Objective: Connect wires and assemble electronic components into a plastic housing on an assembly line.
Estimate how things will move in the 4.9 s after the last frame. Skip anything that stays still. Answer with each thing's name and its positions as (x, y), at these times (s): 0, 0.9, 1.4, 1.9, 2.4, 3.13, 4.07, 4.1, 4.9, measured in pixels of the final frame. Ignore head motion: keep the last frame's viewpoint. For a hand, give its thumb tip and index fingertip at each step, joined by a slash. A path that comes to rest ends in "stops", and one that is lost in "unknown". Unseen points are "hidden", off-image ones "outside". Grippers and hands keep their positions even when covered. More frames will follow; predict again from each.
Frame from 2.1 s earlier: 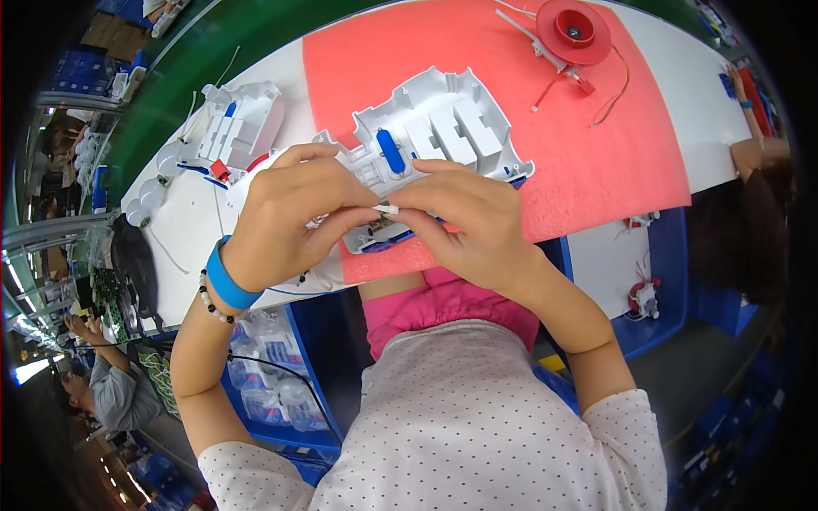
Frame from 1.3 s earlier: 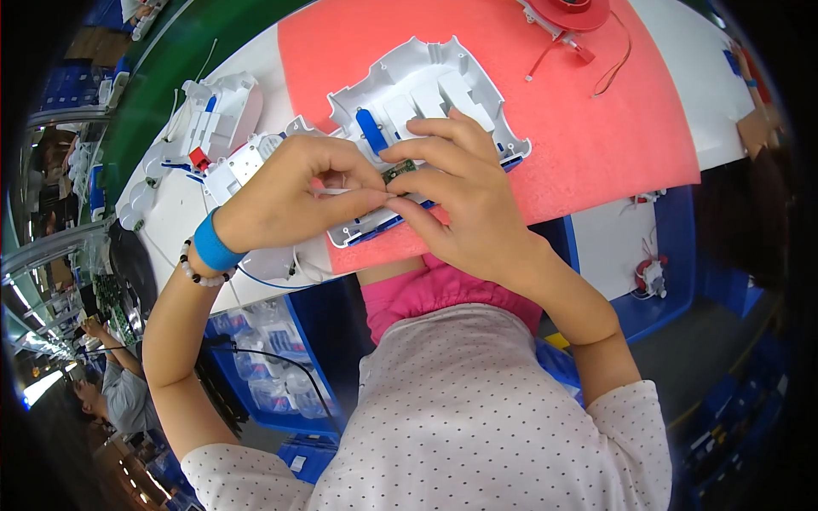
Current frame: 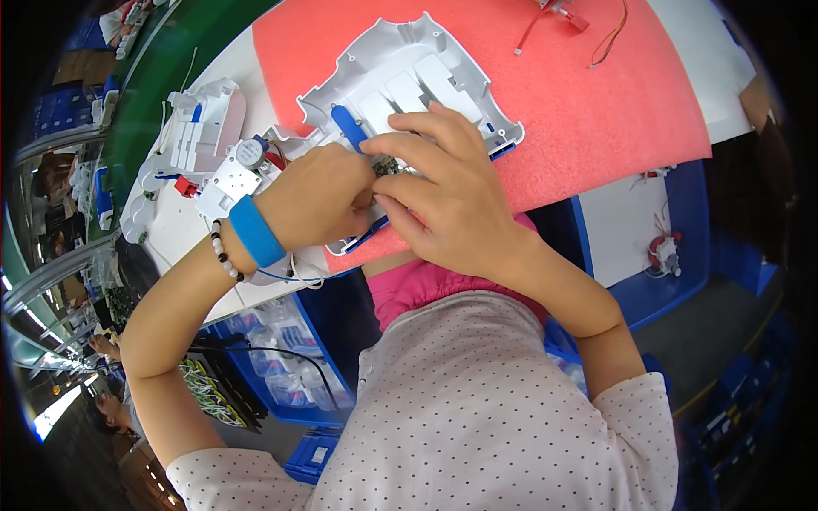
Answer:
white and blue plastic housing with circuit board: (403, 118) (398, 122) (400, 114) (387, 135) stops
red lamp head with white bracket and wires: (236, 179) (236, 179) (236, 179) (234, 180) (184, 192) (206, 146) (231, 122) (232, 120) (232, 133)
left hand: (356, 212)/(349, 209) (363, 204)/(361, 202) (318, 203)/(309, 175) (228, 226)/(230, 213) (167, 241)/(183, 225) (225, 221)/(211, 209) (221, 199)/(222, 177) (222, 198)/(223, 177) (223, 187)/(228, 165)
right hand: (390, 196)/(389, 189) (405, 196)/(402, 189) (393, 189)/(376, 176) (280, 184)/(225, 146) (246, 171)/(172, 161) (268, 131)/(192, 107) (294, 123)/(227, 83) (293, 122)/(228, 83) (291, 136)/(224, 100)

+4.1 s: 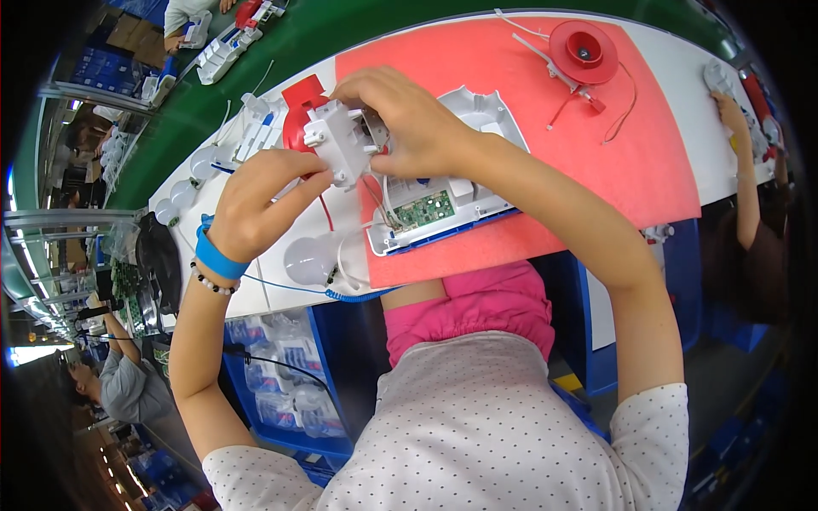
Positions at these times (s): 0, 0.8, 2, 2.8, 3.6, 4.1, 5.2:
white and blue plastic housing with circuit board: (447, 179) (447, 179) (451, 174) (430, 175) (415, 175) (409, 176) (468, 176)
red lamp head with white bracket and wires: (330, 130) (327, 141) (349, 160) stops
left hand: (308, 191)/(319, 172) (329, 177)/(338, 161) (406, 219)/(408, 209) (396, 220)/(387, 220) (383, 222)/(380, 222) (382, 218)/(379, 219) (263, 299)/(240, 290)
right hand: (374, 149)/(338, 98) (370, 160)/(329, 111) (393, 138)/(373, 103) (393, 133)/(377, 112) (399, 133)/(380, 119) (398, 137)/(381, 124) (493, 232)/(446, 159)

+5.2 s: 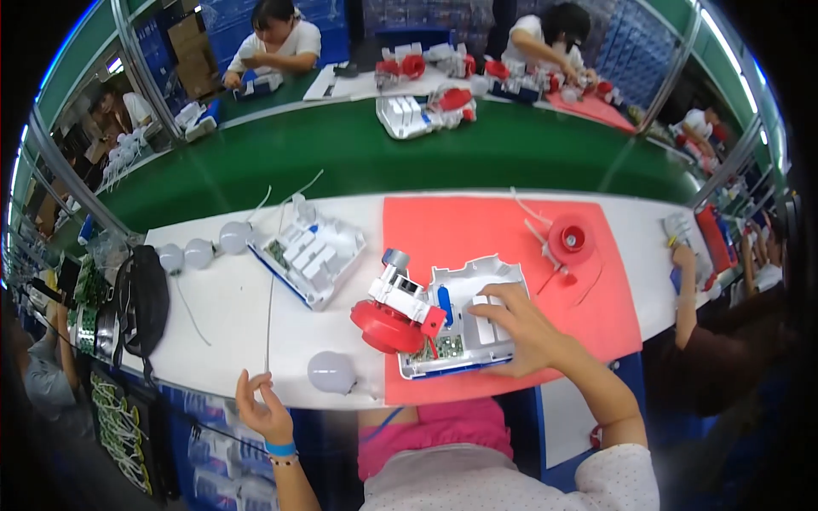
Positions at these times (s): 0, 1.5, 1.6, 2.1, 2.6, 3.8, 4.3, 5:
white and blue plastic housing with circuit board: (467, 319) (238, 141) (251, 144) (262, 140) stops
red lamp head with white bracket and wires: (396, 310) (201, 124) (214, 129) (232, 132) stops
white light bulb with cable: (331, 372) (183, 178) (189, 174) (202, 158) stops
white and blue plastic housing with circuit board: (307, 253) (307, 253) (307, 253) (307, 253) (303, 243) (472, 293) stops
white light bulb with cable: (236, 238) (236, 238) (236, 238) (236, 238) (236, 238) (236, 238) (232, 230) (333, 248)
left hand: (263, 384)/(243, 368) (243, 383)/(245, 401) (243, 382)/(244, 399) (240, 381)/(241, 397) (219, 360)/(226, 380) (267, 218)/(267, 197) (311, 178)/(305, 170) (274, 197)/(278, 201)
right hand: (491, 364)/(473, 309) (209, 157)/(213, 123) (220, 161)/(223, 129) (226, 170)/(236, 150) (303, 289)/(294, 237) (494, 360)/(489, 317) (479, 361)/(481, 330) (471, 332)/(475, 303)

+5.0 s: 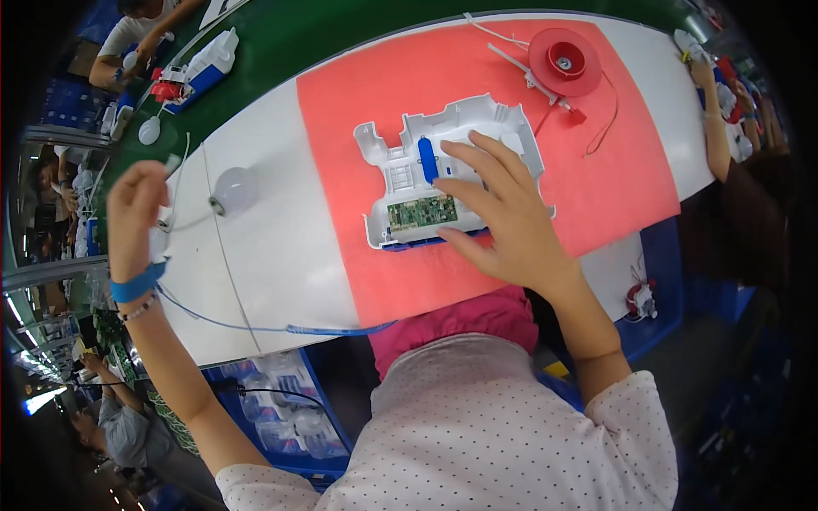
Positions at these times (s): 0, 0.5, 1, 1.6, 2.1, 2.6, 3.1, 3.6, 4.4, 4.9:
white and blue plastic housing with circuit board: (450, 176) (457, 183) (463, 183) (497, 161) (459, 167) (476, 171) (457, 175) (455, 179) (452, 178) (448, 170)
white light bulb with cable: (235, 190) (257, 211) (273, 191) (286, 181) (277, 191) (268, 201) (254, 211) (257, 207) (255, 198) (244, 227)
left hand: (162, 169)/(171, 168) (370, 219)/(353, 221) (376, 227)/(362, 230) (381, 217)/(348, 215) (352, 216)/(346, 210) (372, 219)/(344, 221) (364, 228)/(351, 231) (360, 229)/(352, 233) (364, 225)/(345, 226) (364, 230)/(350, 214)
right hand: (454, 232)/(447, 192) (444, 241)/(454, 232) (441, 234)/(447, 231) (430, 227)/(424, 192) (413, 232)/(410, 222) (421, 230)/(412, 199) (433, 228)/(435, 226) (427, 228)/(431, 225) stops

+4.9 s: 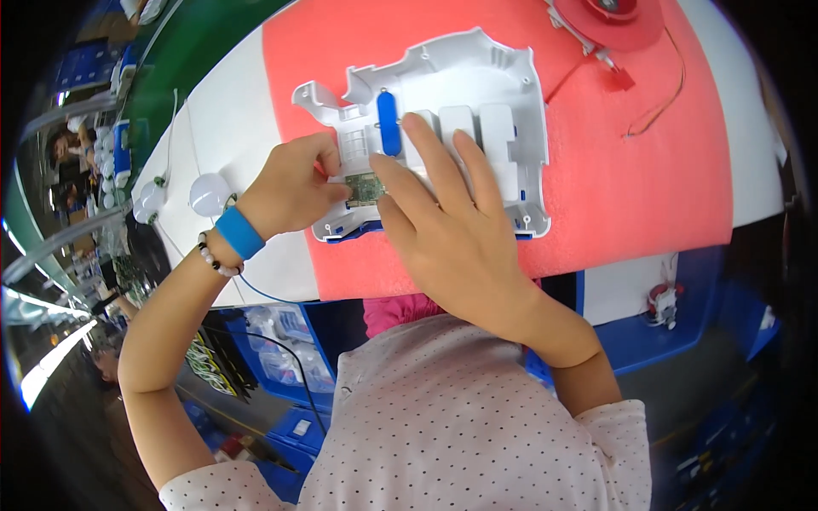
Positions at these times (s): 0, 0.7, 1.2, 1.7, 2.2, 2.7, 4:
white and blue plastic housing with circuit board: (428, 141) (414, 150) (390, 161) stops
white light bulb with cable: (210, 195) (193, 205) stops
red lamp head with white bracket and wires: (605, 18) outside outside outside outside outside (241, 60)
left hand: (344, 191)/(327, 173) (346, 192)/(321, 180) (271, 143)/(257, 126) (275, 65)/(310, 73) (257, 55)/(275, 42) (218, 2)/outside (282, 186)/(279, 178)
right hand: (400, 213)/(404, 204) (585, 20)/outside unknown

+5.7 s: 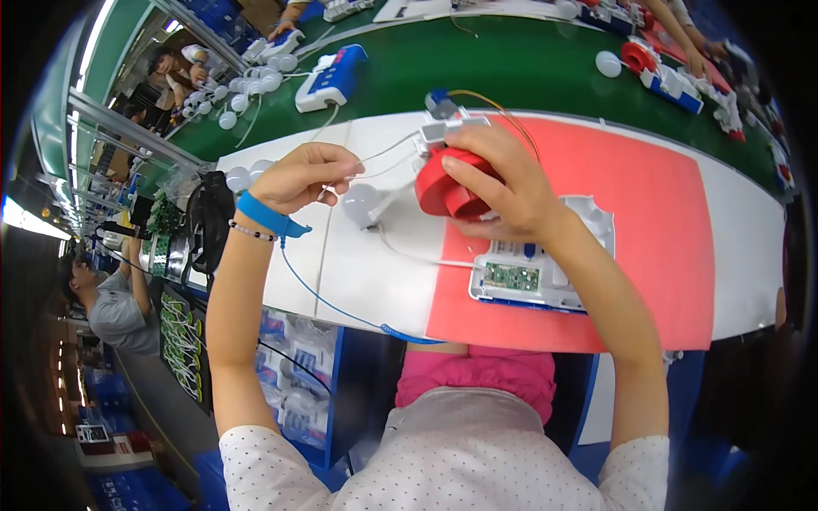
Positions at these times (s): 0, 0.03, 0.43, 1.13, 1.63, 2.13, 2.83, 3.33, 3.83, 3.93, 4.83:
red lamp head with white bracket and wires: (454, 172) (452, 171) (450, 137) (402, 110) (406, 171) (405, 203) (412, 203) stops
left hand: (352, 165)/(357, 172) (350, 168)/(354, 175) (388, 199)/(385, 200) (350, 209)/(348, 178) (330, 213)/(354, 197) (374, 199)/(368, 193) (483, 256)/(477, 258) (468, 275)/(471, 276) (471, 279)/(472, 278) (477, 282)/(478, 280) (474, 277)/(477, 273)
right hand: (461, 204)/(443, 166) (461, 200)/(441, 165) (476, 160)/(437, 130) (433, 141)/(390, 75) (442, 200)/(394, 153) (440, 218)/(394, 183) (516, 251)/(514, 208) (517, 267)/(515, 240) (523, 262)/(517, 243) (523, 262)/(518, 242) (531, 268)/(520, 255)

